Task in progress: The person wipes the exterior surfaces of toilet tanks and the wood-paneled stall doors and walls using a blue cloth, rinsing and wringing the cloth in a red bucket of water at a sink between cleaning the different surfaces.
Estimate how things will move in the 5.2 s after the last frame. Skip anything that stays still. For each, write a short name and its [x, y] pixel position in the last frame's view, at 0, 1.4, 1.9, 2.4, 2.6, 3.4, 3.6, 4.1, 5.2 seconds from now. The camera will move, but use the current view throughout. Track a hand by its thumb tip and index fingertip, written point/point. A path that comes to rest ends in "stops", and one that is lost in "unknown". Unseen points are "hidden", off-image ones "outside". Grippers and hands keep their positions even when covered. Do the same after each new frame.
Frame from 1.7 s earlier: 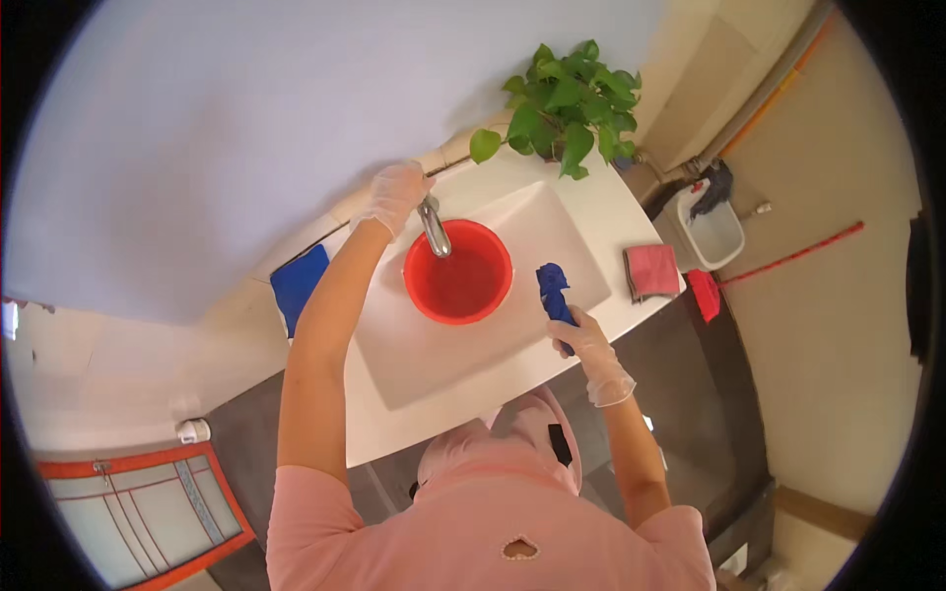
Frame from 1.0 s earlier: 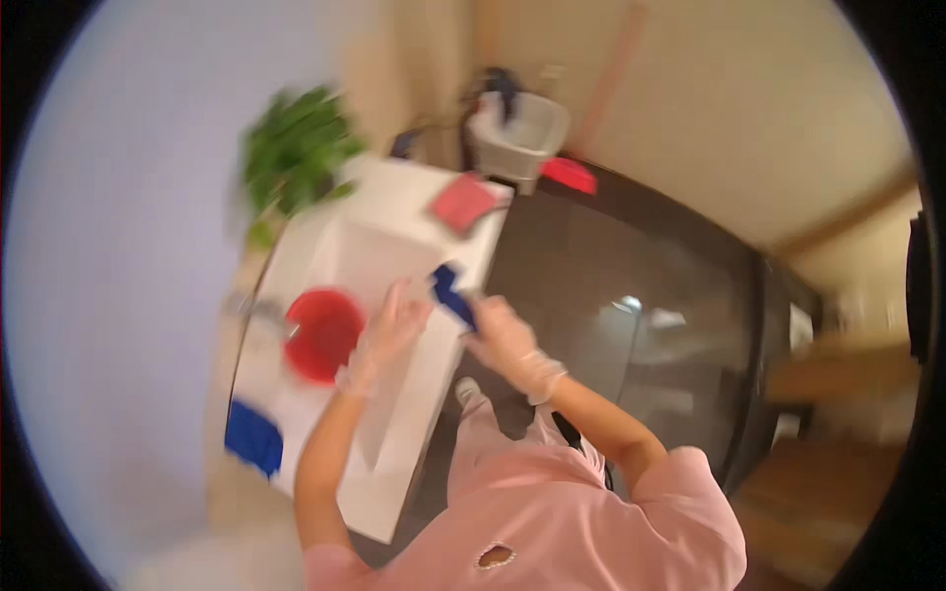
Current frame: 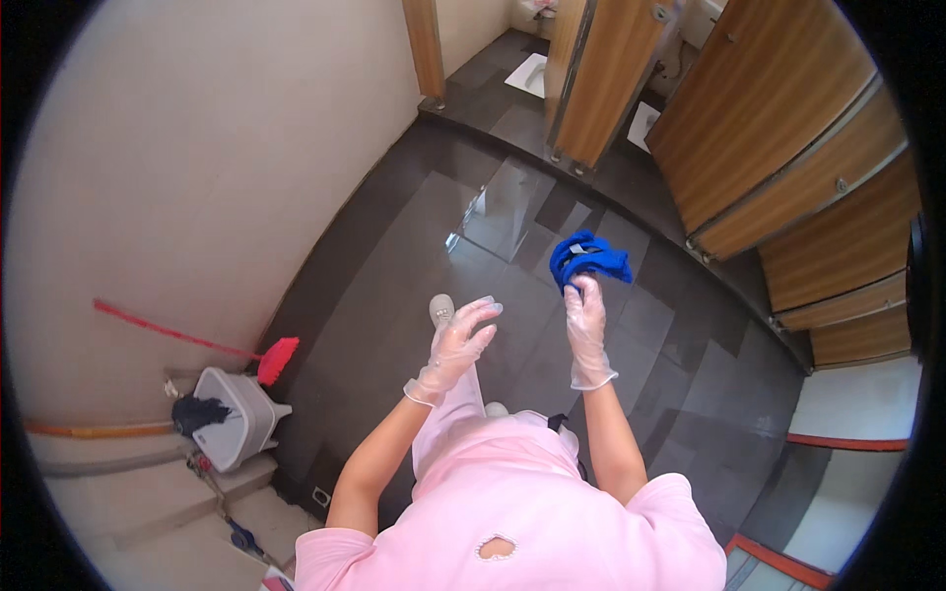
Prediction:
blue cleaning cloth: [587, 260] outside outside outside outside outside outside outside outside
left hand: [488, 333]/[493, 313] outside outside outside outside outside outside outside outside
right hand: [564, 288]/[569, 281] outside outside outside outside outside outside outside outside

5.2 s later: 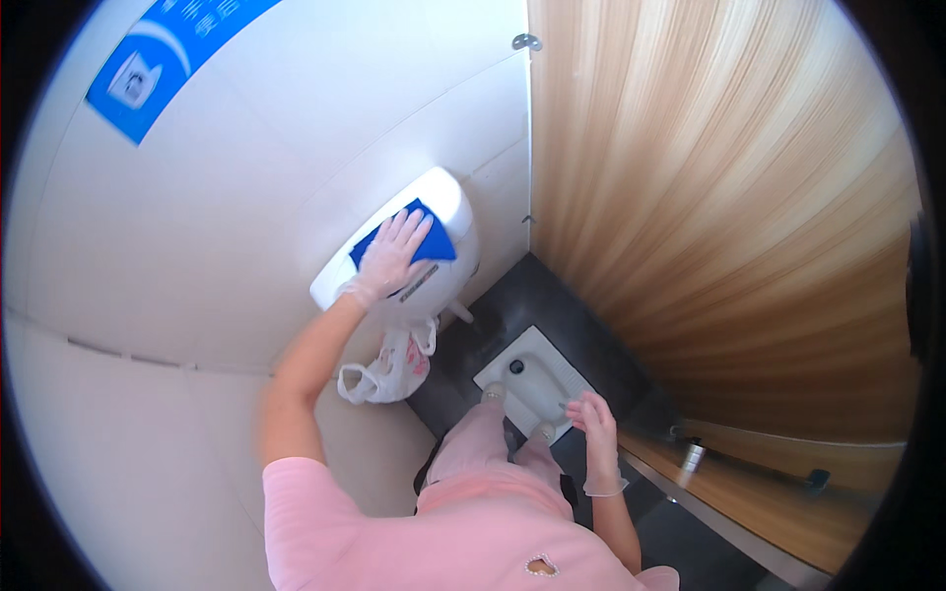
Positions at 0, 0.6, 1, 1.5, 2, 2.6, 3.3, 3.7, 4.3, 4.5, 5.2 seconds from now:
blue cleaning cloth: [405, 241] [461, 219] [466, 279] [458, 195] [347, 286] [350, 290] [383, 308] [433, 302] [425, 305] [392, 306] [395, 240]
left hand: [425, 259]/[426, 221] [466, 262]/[468, 247] [478, 308]/[471, 283] [481, 193]/[464, 174] [346, 282]/[325, 264] [338, 297]/[329, 296] [363, 320]/[369, 314] [405, 314]/[413, 287] [398, 318]/[410, 302] [363, 324]/[373, 311] [414, 241]/[411, 208]
right hand: [586, 404]/[581, 395] [579, 400]/[575, 391] [589, 442]/[588, 437] [589, 430]/[585, 418] [560, 420]/[555, 409] [553, 419]/[553, 408] [556, 435]/[558, 424] [573, 440]/[574, 429] [588, 460]/[592, 445] [586, 458]/[591, 439] [550, 429]/[558, 412]

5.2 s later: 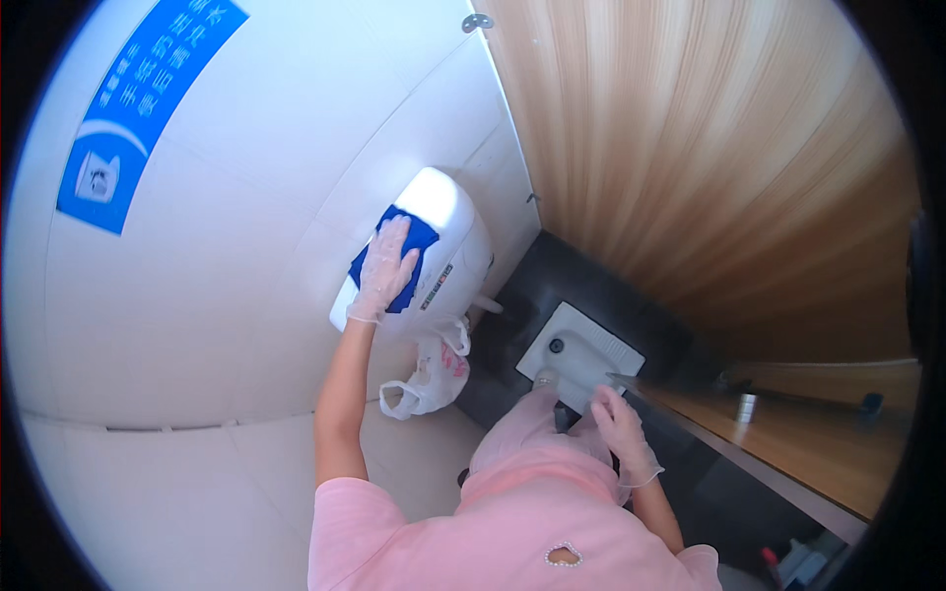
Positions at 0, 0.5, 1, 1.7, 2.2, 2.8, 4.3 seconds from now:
blue cleaning cloth: [396, 257] [464, 220] [430, 316] [430, 204] [358, 320] [391, 328] [438, 330]
left hand: [415, 253]/[403, 221] [483, 235]/[474, 223] [434, 338]/[449, 321] [451, 198]/[443, 174] [365, 323]/[340, 300] [394, 348]/[418, 333] [434, 344]/[445, 330]
right hand: [594, 409]/[600, 390] [615, 433]/[626, 417] [618, 448]/[630, 433] [612, 426]/[623, 408] unknown

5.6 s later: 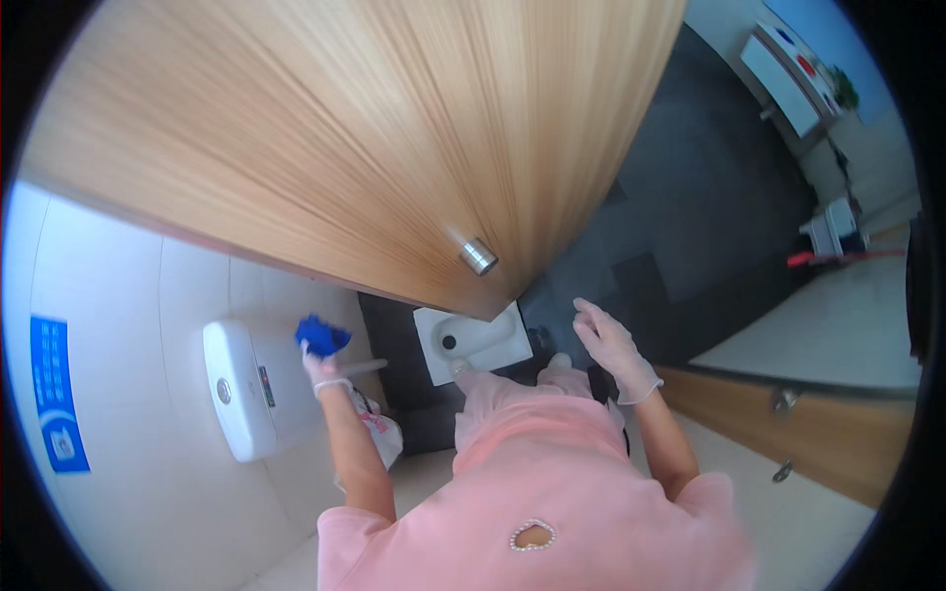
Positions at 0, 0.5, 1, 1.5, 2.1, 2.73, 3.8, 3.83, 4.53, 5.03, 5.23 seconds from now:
blue cleaning cloth: [321, 337] [384, 328] [390, 349] [366, 302] [402, 218] [628, 168] [572, 215] [573, 220] [567, 279] [560, 355] [563, 345]
wooden stall door with tape marks: [421, 133] [421, 133] [421, 133] [421, 133] outside [889, 225] [829, 202] [818, 200] [762, 243] [700, 218] [697, 227]
left hand: [303, 343]/[305, 330] [335, 349]/[348, 304] [353, 342]/[376, 312] [334, 339]/[359, 317] [376, 248]/[433, 217] [644, 133]/[637, 110] [580, 156]/[580, 144] [589, 166]/[588, 154] [570, 279]/[566, 255] [573, 377]/[566, 325] [572, 363]/[569, 318]
right hand: [577, 327]/[578, 304] [572, 320]/[565, 298] [409, 352]/[408, 313] [354, 327]/[358, 315] [346, 332]/[456, 216] [572, 408]/[618, 393] [552, 410]/[572, 401] [573, 410]/[594, 398] [622, 488]/[654, 445] [599, 421]/[647, 386] [606, 419]/[655, 395]

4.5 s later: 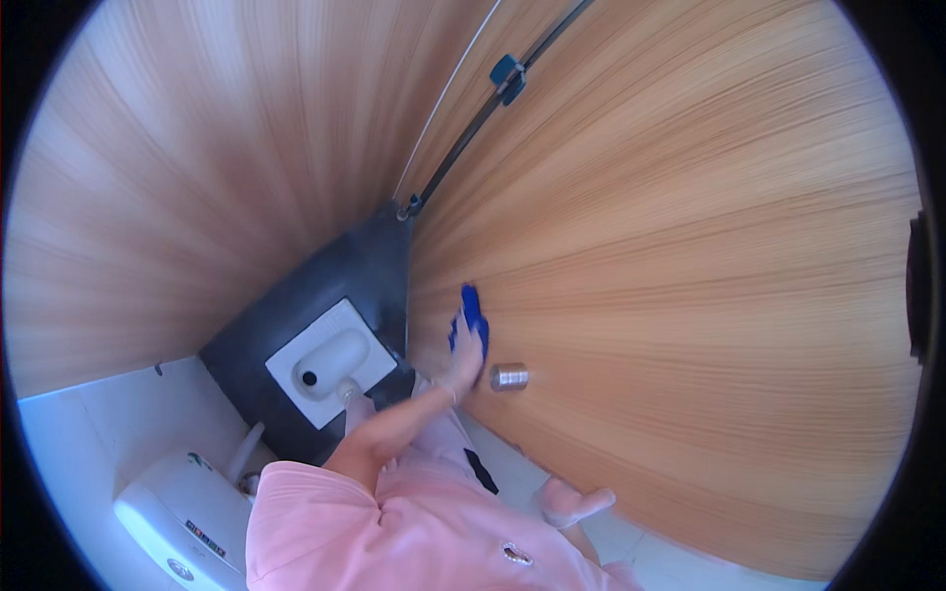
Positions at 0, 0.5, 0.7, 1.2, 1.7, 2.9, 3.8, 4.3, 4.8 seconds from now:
blue cleaning cloth: [470, 325] [504, 411] [492, 395] [477, 416] [175, 384] hidden hidden [576, 113] outside
wooden stall door with tape marks: [680, 288] [651, 294] [639, 295] [675, 307] [540, 4] outside stops
left hand: [476, 326]/[461, 299] [525, 426]/[499, 381] [506, 408]/[490, 368] [482, 429]/[470, 389] [113, 412]/[168, 273] unknown
right hand: [614, 494]/[611, 451] [618, 478]/[626, 433] [621, 474]/[632, 435] [580, 476]/[588, 416] [347, 429]/[346, 345] [554, 325]/[575, 304] [567, 258]/[575, 240] [553, 292]/[576, 270] [534, 352]/[557, 329]

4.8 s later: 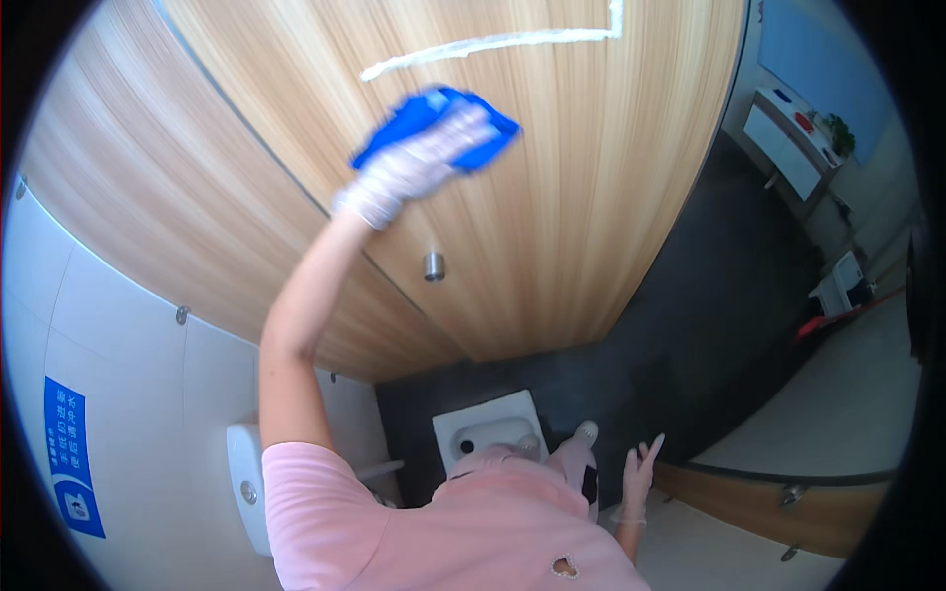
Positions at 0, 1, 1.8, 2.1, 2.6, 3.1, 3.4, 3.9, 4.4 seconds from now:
blue cleaning cloth: [436, 134] [462, 283] [461, 283] [410, 292] [290, 126] [220, 14] hidden hidden [626, 224]
left hand: [450, 164]/[476, 134] [460, 296]/[476, 285] [466, 295]/[475, 277] [410, 305]/[432, 289] [329, 127]/[305, 86] outside unknown
right hand: [629, 454]/[660, 435] [624, 470]/[659, 449] [642, 469]/[674, 443] [644, 475]/[677, 451] [611, 432]/[644, 402] [618, 418]/[647, 392] [634, 411]/[663, 383] [654, 414]/[681, 395] [637, 453]/[669, 436]

